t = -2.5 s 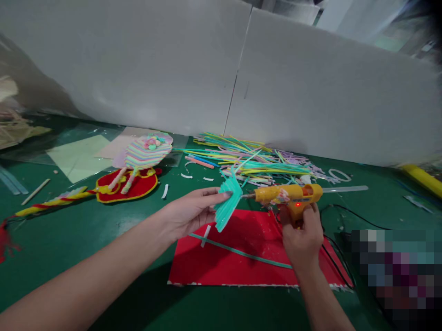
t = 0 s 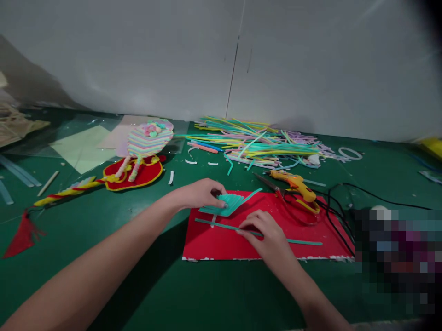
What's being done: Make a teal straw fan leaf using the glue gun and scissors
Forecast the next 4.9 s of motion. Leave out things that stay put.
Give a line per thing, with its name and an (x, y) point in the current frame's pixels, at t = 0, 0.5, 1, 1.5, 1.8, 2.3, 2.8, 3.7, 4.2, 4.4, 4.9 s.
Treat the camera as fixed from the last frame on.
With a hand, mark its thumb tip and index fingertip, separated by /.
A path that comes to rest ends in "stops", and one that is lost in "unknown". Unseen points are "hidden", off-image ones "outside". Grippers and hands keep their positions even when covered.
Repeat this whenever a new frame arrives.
teal fan leaf: (227, 204) (226, 207) (224, 207) (224, 208) (223, 208) (225, 207) (223, 207) (218, 209) stops
long teal straw strip: (256, 234) (252, 230) (251, 229) (251, 227) (251, 227) (252, 227) (251, 226) stops
left hand: (228, 206)/(223, 203) (227, 209)/(225, 205) (224, 205)/(223, 201) (223, 206)/(227, 207) (221, 208)/(225, 208) (217, 213)/(222, 212) (214, 221)/(220, 218) (200, 219)/(205, 214) (199, 216)/(205, 214) (199, 217)/(204, 213) (199, 210)/(204, 211)
right hand: (240, 229)/(241, 230) (240, 225)/(242, 228) (239, 226)/(240, 227) (239, 224)/(240, 226) (239, 224)/(240, 226) (238, 224)/(240, 225) (238, 224)/(239, 224) (223, 221)/(222, 220) stops

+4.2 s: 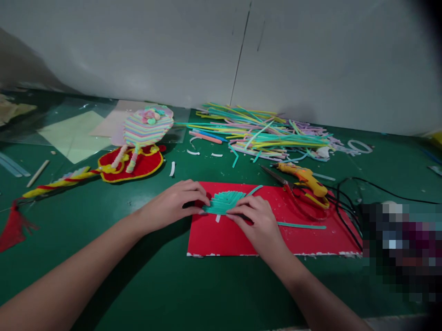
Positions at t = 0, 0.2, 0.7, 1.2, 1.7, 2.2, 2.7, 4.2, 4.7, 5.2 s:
left hand: (203, 210)/(210, 207) (203, 211)/(209, 207) (203, 204)/(208, 205) (203, 205)/(207, 206) (202, 206)/(207, 208) (202, 210)/(203, 210) (224, 216)/(228, 212) (223, 214)/(227, 214) (222, 217)/(226, 209) (209, 211)/(213, 203)
right hand: (229, 214)/(227, 214) (229, 214)/(228, 214) (229, 213)/(228, 214) (229, 213)/(228, 214) (230, 213)/(228, 214) (229, 214)/(227, 212) (248, 217)/(247, 212) (243, 218)/(235, 214) (239, 215)/(234, 214) (237, 216)/(234, 214)

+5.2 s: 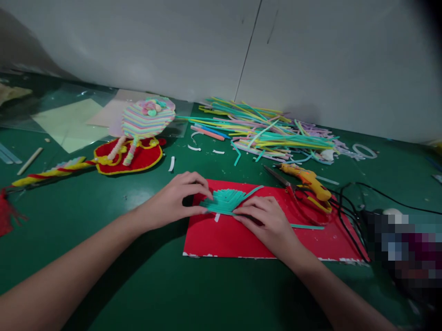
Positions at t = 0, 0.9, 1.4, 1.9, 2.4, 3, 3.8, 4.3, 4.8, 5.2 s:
yellow hot glue gun: (309, 179) (309, 179) (309, 179) (309, 179) (309, 179) (309, 179) (306, 177) (350, 163) (313, 154) (284, 165)
teal fan leaf: (225, 200) (228, 199) (228, 199) (227, 200) (228, 200) (231, 204) (225, 209) (229, 210) (229, 197) (239, 189)
long teal straw strip: (258, 220) (259, 216) (258, 211) (250, 195) (251, 198) (254, 196) (254, 205) (257, 206) (256, 191) (262, 188)
left hand: (208, 210)/(212, 201) (219, 212)/(224, 207) (220, 210)/(224, 208) (221, 210)/(225, 208) (221, 212)/(224, 209) (223, 215)/(228, 200) (214, 206)/(223, 197) (216, 224)/(227, 210) (219, 200)/(228, 193) (227, 192)/(235, 185)
right hand: (237, 216)/(234, 214) (237, 214)/(232, 214) (238, 211)/(233, 213) (236, 211)/(231, 214) (257, 204)/(247, 204) (259, 202)/(250, 200) (306, 180)/(310, 188) (351, 179)/(353, 173) (304, 171)/(311, 164) (278, 182)/(285, 174)

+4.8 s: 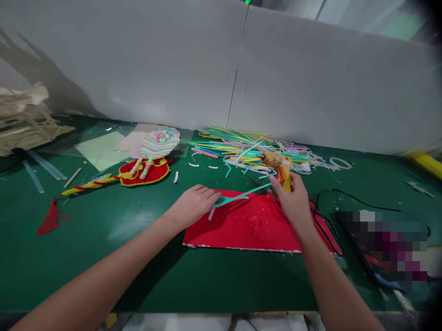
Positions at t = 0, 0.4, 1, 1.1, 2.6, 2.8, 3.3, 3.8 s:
yellow hot glue gun: (280, 165) (261, 174) (248, 183) (247, 183) (248, 180) (249, 180) (253, 177) (255, 176)
teal fan leaf: (220, 201) (226, 193) (217, 190) (216, 189) (212, 187) stops
long teal straw strip: (241, 196) (243, 191) (235, 195) (234, 195) (230, 188) stops
left hand: (212, 204)/(220, 198) (217, 196)/(224, 190) (212, 193)/(218, 187) (211, 192)/(217, 186) (211, 190)/(214, 184) stops
right hand: (271, 177)/(280, 173) (255, 187)/(262, 181) (245, 195)/(250, 189) (244, 196)/(253, 187) (251, 194)/(254, 182) (252, 194)/(255, 182) (255, 192)/(259, 180) (257, 192)/(263, 179)

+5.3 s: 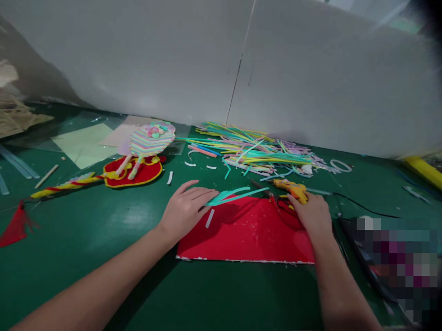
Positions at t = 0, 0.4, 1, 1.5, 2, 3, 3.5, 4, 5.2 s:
teal fan leaf: (219, 198) (220, 205) (217, 213) stops
long teal straw strip: (242, 196) (242, 202) (239, 210) (236, 211) stops
left hand: (211, 201)/(220, 195) (211, 209)/(221, 202) (217, 225)/(217, 214) (215, 222)/(217, 214) (214, 223)/(216, 216) (212, 218)/(214, 215) (209, 225)/(214, 216) (209, 220)/(214, 216) (212, 209)/(214, 210)
right hand: (290, 194)/(300, 194) (251, 203)/(249, 198) (246, 207)/(242, 206) (235, 210)/(231, 212) stops

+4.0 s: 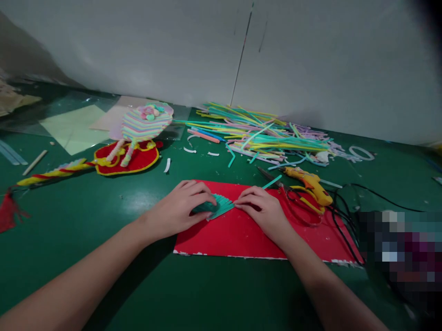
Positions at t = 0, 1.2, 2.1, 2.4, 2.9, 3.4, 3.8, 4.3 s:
left hand: (209, 212)/(215, 208) (213, 200)/(215, 201) (223, 203)/(225, 206) stops

